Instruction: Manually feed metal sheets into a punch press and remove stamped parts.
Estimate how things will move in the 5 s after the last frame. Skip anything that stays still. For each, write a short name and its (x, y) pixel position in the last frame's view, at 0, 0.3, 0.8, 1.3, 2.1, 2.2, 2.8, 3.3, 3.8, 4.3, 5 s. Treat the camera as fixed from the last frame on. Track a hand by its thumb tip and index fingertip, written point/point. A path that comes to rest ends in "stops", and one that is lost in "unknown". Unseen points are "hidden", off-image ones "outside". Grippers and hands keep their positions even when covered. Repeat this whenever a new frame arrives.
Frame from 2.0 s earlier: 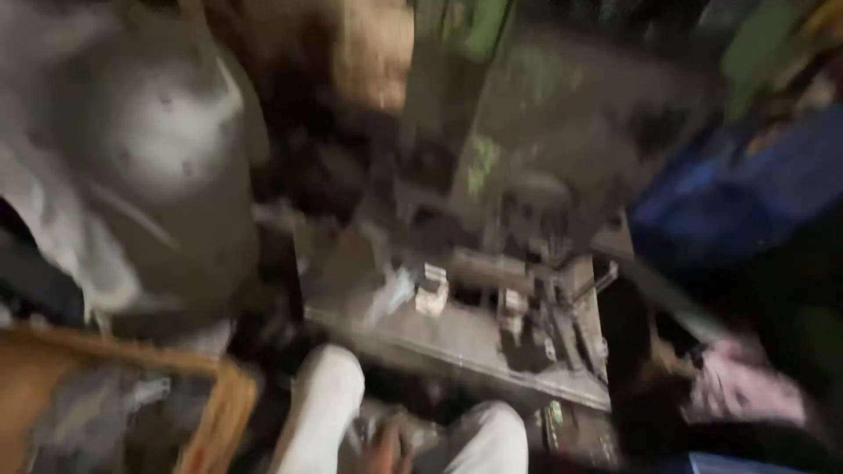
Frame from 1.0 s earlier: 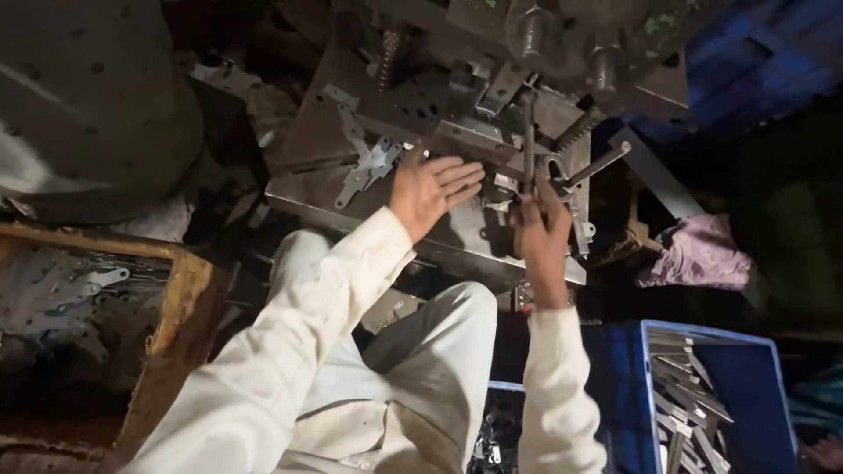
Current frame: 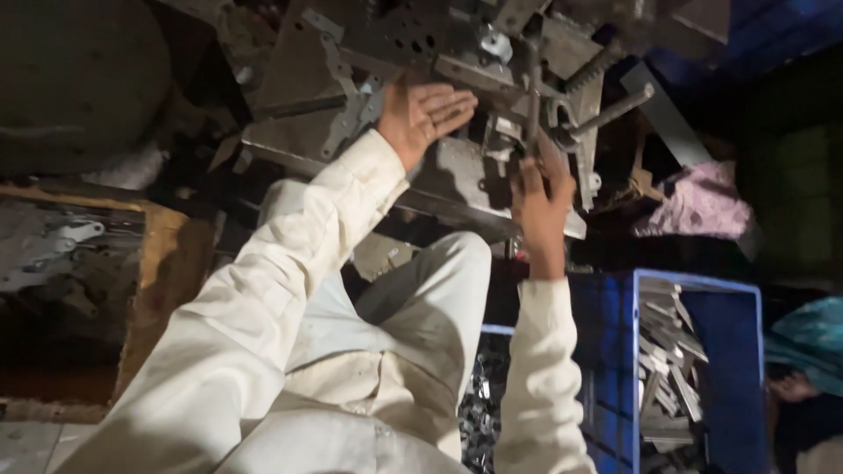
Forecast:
long metal rod tool: (533, 95) (528, 116) (472, 140) (389, 322) (379, 295) (371, 283) (373, 283) (372, 277) (376, 276) (376, 276) (379, 286)
bent metal bracket: (495, 46) (495, 46) (426, 80) (503, 176) hidden hidden hidden hidden hidden hidden hidden
flat metal blank with holes: (353, 116) (353, 116) (353, 116) (353, 116) (353, 116) (353, 116) (367, 133) (422, 102) hidden hidden hidden
left hand: (393, 71)/(448, 87) (389, 73)/(445, 88) (400, 71)/(428, 80) (498, 189)/(492, 175) (425, 192)/(423, 177) (383, 144)/(367, 142) (365, 157)/(357, 127) (388, 138)/(395, 131) (484, 60)/(501, 43) (481, 78)/(475, 41) (491, 111)/(499, 57)
right hand: (528, 159)/(531, 132) (527, 187)/(533, 145) (489, 201)/(489, 170) (381, 330)/(382, 310) (382, 315)/(382, 299) (382, 313)/(380, 296) (385, 314)/(382, 294) stops

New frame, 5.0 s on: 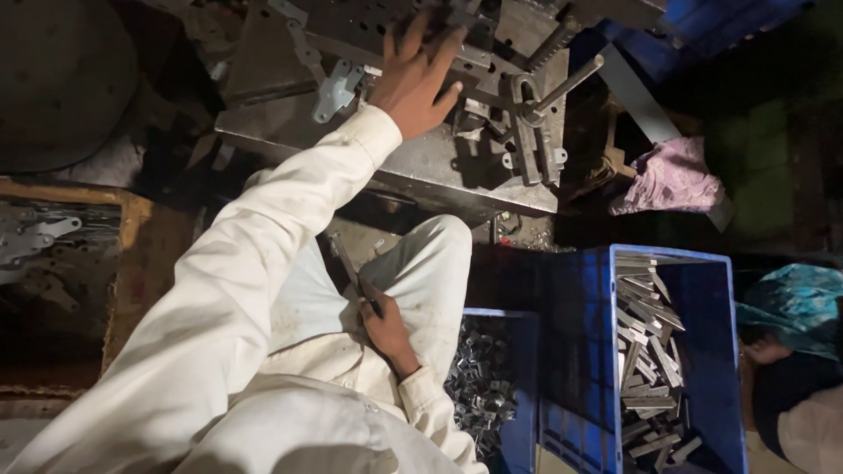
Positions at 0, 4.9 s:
left hand: (456, 86)/(461, 28) (313, 153)/(342, 140)

